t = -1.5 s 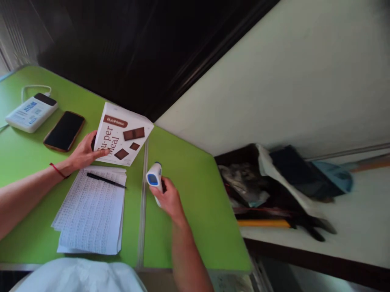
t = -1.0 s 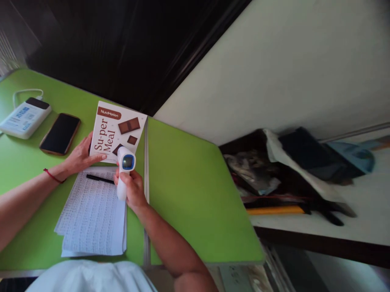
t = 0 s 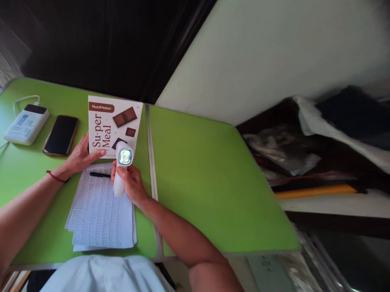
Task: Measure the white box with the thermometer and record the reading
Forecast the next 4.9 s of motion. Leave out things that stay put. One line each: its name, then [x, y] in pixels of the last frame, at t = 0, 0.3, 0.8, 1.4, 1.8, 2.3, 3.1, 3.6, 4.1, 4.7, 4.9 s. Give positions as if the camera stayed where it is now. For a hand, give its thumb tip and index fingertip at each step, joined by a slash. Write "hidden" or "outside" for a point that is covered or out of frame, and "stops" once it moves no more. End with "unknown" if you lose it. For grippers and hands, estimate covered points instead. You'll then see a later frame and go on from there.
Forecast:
white and blue infrared thermometer: [122, 165] [122, 165] [119, 167] [120, 166] [119, 166] [120, 168] [121, 168] [121, 168] [121, 169] [152, 153] [161, 156]
right hand: [115, 167]/[115, 169] [114, 168]/[114, 170] [112, 169]/[113, 172] [113, 172]/[114, 175] [112, 172]/[113, 172] [113, 171]/[114, 173] [113, 171]/[113, 172] [113, 171]/[113, 172] [113, 172]/[114, 171] [142, 162]/[141, 159] [159, 161]/[165, 150]

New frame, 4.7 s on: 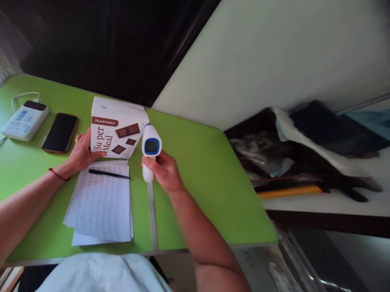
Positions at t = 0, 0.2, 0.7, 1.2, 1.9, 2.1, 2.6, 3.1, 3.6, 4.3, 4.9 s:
white and blue infrared thermometer: [151, 152] [158, 157] [163, 157] [166, 160] stops
black pen: [110, 174] [110, 174] [110, 174] [114, 176] [163, 171] [154, 174] [149, 176] [147, 174] [146, 174] [149, 176] [149, 176]
left hand: [106, 153]/[101, 135] [104, 150]/[100, 134] [99, 144]/[97, 133] [99, 142]/[90, 145] [119, 209]/[124, 177] [120, 209]/[124, 176] [120, 209]/[124, 174] stops
right hand: [141, 160]/[140, 158] [155, 161]/[161, 151] [160, 160]/[166, 157] [122, 179]/[121, 176] [140, 168]/[142, 168] [133, 171]/[134, 170] [133, 170]/[135, 174] stops

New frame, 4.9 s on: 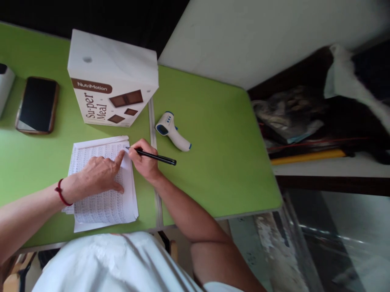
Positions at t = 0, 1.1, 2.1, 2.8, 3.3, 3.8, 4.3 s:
white and blue infrared thermometer: [172, 132] [172, 132] [172, 132] [172, 132] [172, 132] [168, 129] [163, 129]
black pen: [152, 156] [157, 156] [154, 156] [158, 168] [119, 169] [107, 173] [107, 173]
left hand: [121, 188]/[122, 150] [121, 188]/[122, 151] [122, 188]/[123, 151] [120, 188]/[122, 154] [122, 191]/[121, 181] [98, 118]/[65, 81] [99, 121]/[92, 106]
right hand: [130, 148]/[133, 153] [135, 148]/[137, 153] [132, 148]/[135, 153] [141, 146]/[139, 144] [131, 154]/[128, 154] [153, 134]/[157, 124] [152, 135]/[151, 130]

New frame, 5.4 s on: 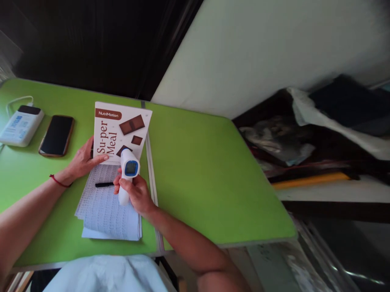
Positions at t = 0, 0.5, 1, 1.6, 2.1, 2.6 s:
white and blue infrared thermometer: [127, 174] [128, 175] [126, 175] [127, 174] [127, 175] [137, 168]
right hand: [118, 179]/[118, 179] [119, 179]/[119, 178] [118, 179]/[117, 178] [119, 179]/[118, 178] [118, 179]/[118, 178] [129, 171]/[130, 173]

